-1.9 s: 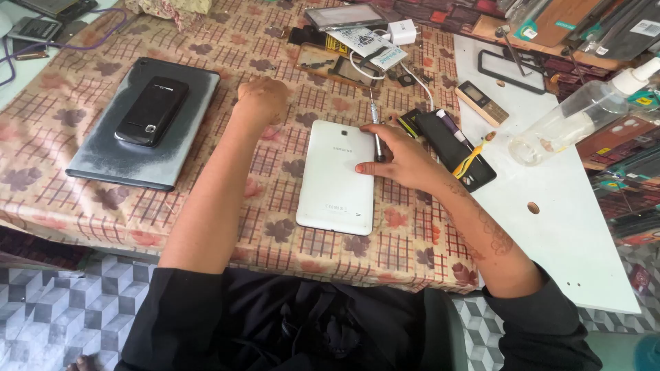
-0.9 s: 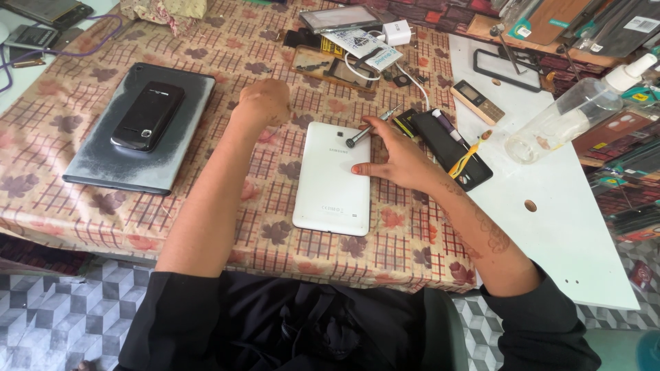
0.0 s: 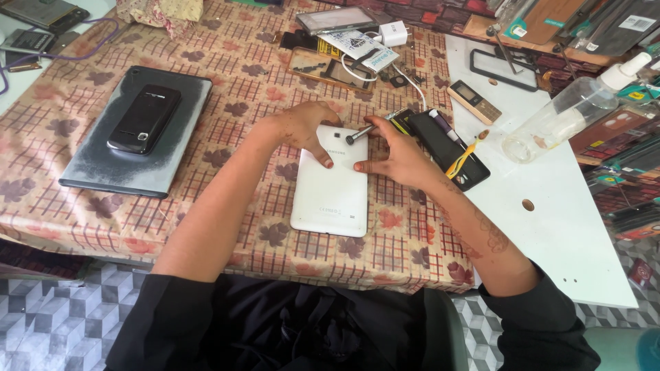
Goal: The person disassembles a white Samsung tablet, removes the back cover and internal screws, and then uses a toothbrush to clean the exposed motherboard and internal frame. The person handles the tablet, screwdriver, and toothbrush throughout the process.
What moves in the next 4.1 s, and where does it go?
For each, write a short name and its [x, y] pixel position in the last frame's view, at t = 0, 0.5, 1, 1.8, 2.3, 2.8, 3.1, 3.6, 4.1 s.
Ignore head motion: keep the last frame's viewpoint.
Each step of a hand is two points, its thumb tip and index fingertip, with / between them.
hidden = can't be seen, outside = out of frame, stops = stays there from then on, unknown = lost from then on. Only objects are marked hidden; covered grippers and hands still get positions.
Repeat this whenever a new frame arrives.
silver precision screwdriver: [369, 129] [369, 130] [388, 128] [388, 137] [396, 133] [426, 117] [437, 112] [454, 104] [479, 105]
white tablet back cover: [331, 179] [331, 179] [331, 179] [332, 179] [336, 182] [379, 147] [393, 114] [405, 123] [442, 133]
left hand: [325, 170]/[336, 129] [325, 169]/[335, 131] [325, 170]/[335, 130] [325, 168]/[335, 130] [327, 122]/[319, 117] [336, 108]/[339, 100] [338, 92]/[344, 83] [331, 125]/[331, 116] [332, 143]/[328, 126]
right hand: [355, 170]/[369, 119] [358, 170]/[370, 120] [393, 130]/[386, 112] [357, 149]/[372, 130] [366, 141]/[381, 128] [404, 109]/[398, 117] [403, 112]/[363, 115] [428, 110]/[438, 105] [465, 117]/[469, 111]

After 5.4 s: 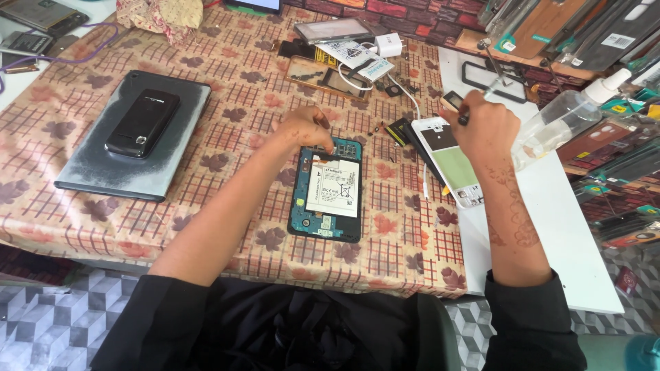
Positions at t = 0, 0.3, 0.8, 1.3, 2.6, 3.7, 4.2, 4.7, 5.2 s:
silver precision screwdriver: [481, 99] [436, 127] [392, 122] [375, 132] [382, 132] [362, 166] [338, 187] [340, 192] [341, 192]
left hand: [330, 151]/[326, 132] [332, 144]/[329, 129] [334, 151]/[332, 129] [335, 155]/[337, 128] [335, 154]/[339, 140] [329, 124]/[318, 117] [269, 116]/[254, 106] [286, 171]/[268, 150] [295, 181]/[280, 163]
right hand: [442, 113]/[466, 115] [416, 110]/[422, 104] [382, 125]/[380, 123] [373, 135]/[369, 135] [376, 137]/[400, 111] [350, 191]/[378, 125] [334, 218]/[345, 152] [336, 222]/[350, 157] [339, 221]/[350, 157]

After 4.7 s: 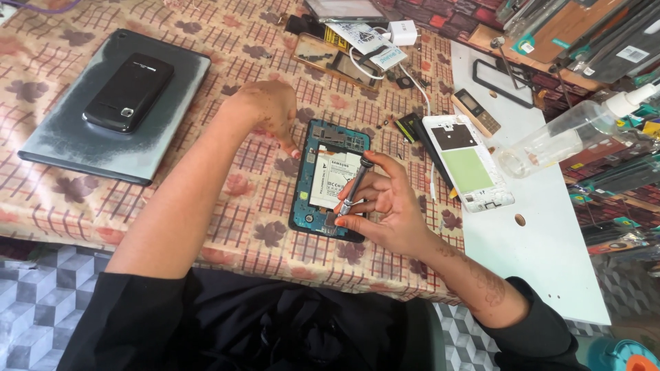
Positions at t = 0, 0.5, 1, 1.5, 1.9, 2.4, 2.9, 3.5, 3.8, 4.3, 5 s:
silver precision screwdriver: [352, 191] [352, 190] [353, 197] [355, 204] [356, 203] [359, 201] [380, 188] [356, 199] [365, 195] [355, 199] [350, 201]
left hand: [289, 159]/[271, 134] [299, 171]/[283, 150] [295, 209]/[276, 185] [294, 211]/[279, 188] [294, 211]/[280, 189] [312, 213]/[311, 194] [323, 218]/[325, 210] [292, 175]/[266, 157] [309, 230]/[288, 205] [310, 230]/[291, 206] [312, 231]/[294, 207]
right hand: [344, 222]/[366, 153] [346, 220]/[367, 154] [347, 224]/[366, 169] [350, 223]/[371, 177] [352, 221]/[374, 176] [353, 221]/[382, 174] [369, 204]/[418, 161] [348, 220]/[378, 174] [353, 217]/[392, 169] [346, 222]/[377, 174] [343, 223]/[369, 174]

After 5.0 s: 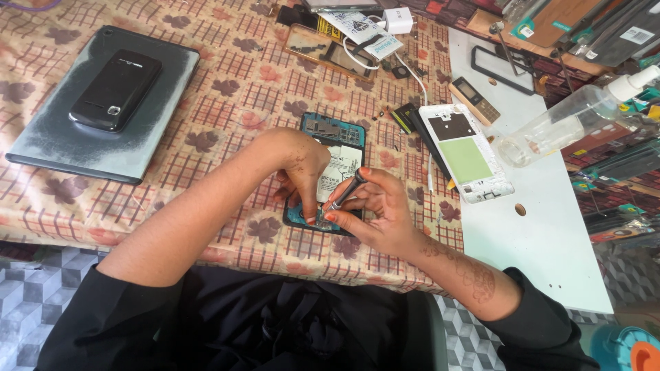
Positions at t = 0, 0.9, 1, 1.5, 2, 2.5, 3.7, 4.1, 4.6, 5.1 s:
silver precision screwdriver: [341, 197] [340, 197] [343, 191] [345, 185] [348, 193] [350, 188] [350, 192] [353, 193] [360, 188] [366, 180]
Samsung tablet body with battery: [325, 173] [327, 172] [329, 172] [334, 165] stops
left hand: [305, 227]/[287, 204] [295, 230]/[288, 201] [296, 229]/[287, 198] [303, 219]/[288, 191] [307, 217]/[294, 193] [308, 215]/[288, 181] [314, 211]/[326, 199] [314, 214]/[327, 204] [317, 217]/[324, 205] [279, 120]/[291, 119]
right hand: [335, 219]/[359, 168] [337, 220]/[368, 178] [341, 216]/[359, 166] [345, 206]/[375, 157] [349, 205]/[370, 167] [349, 203]/[367, 166] [346, 210]/[368, 172] [351, 208]/[372, 173] [358, 202]/[387, 168] [361, 191]/[388, 156]

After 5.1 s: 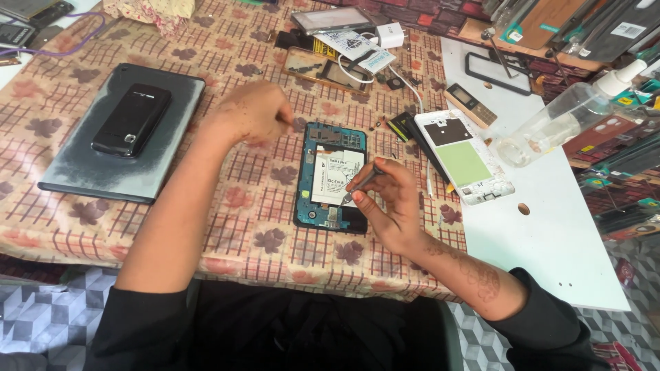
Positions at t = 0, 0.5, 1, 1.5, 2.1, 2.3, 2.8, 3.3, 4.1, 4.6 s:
left hand: [278, 137]/[289, 135] [256, 128]/[269, 124] [251, 142]/[262, 119] [240, 154]/[232, 142] [251, 163]/[245, 146] [255, 156]/[244, 142] [253, 147]/[267, 101] [252, 146]/[270, 98] [252, 135]/[259, 130] [336, 159]/[338, 121]
right hand: [355, 196]/[376, 161] [353, 197]/[369, 160] [354, 198]/[370, 160] [352, 198]/[366, 159] [350, 198]/[363, 157] [351, 192]/[365, 148] [350, 184]/[361, 137] [349, 184]/[360, 137] stops

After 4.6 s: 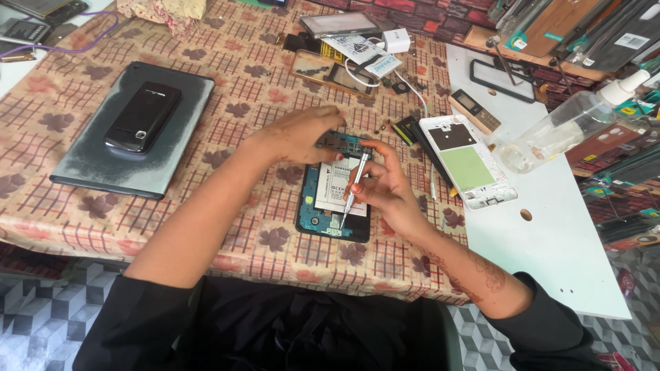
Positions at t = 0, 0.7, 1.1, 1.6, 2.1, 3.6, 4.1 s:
silver precision screwdriver: [354, 188] [348, 187] [381, 152] [379, 99] [380, 108] [369, 108] [371, 108]
left hand: [341, 160]/[344, 123] [334, 169]/[337, 144] [333, 171]/[337, 143] [329, 174]/[340, 143] [338, 165]/[332, 153] [336, 151]/[334, 128] [336, 151]/[343, 141]
right hand: [355, 188]/[362, 143] [341, 209]/[351, 141] [367, 163]/[411, 110] [364, 117]/[403, 64] [367, 124]/[401, 79] [362, 122]/[388, 80] [360, 117]/[386, 80]

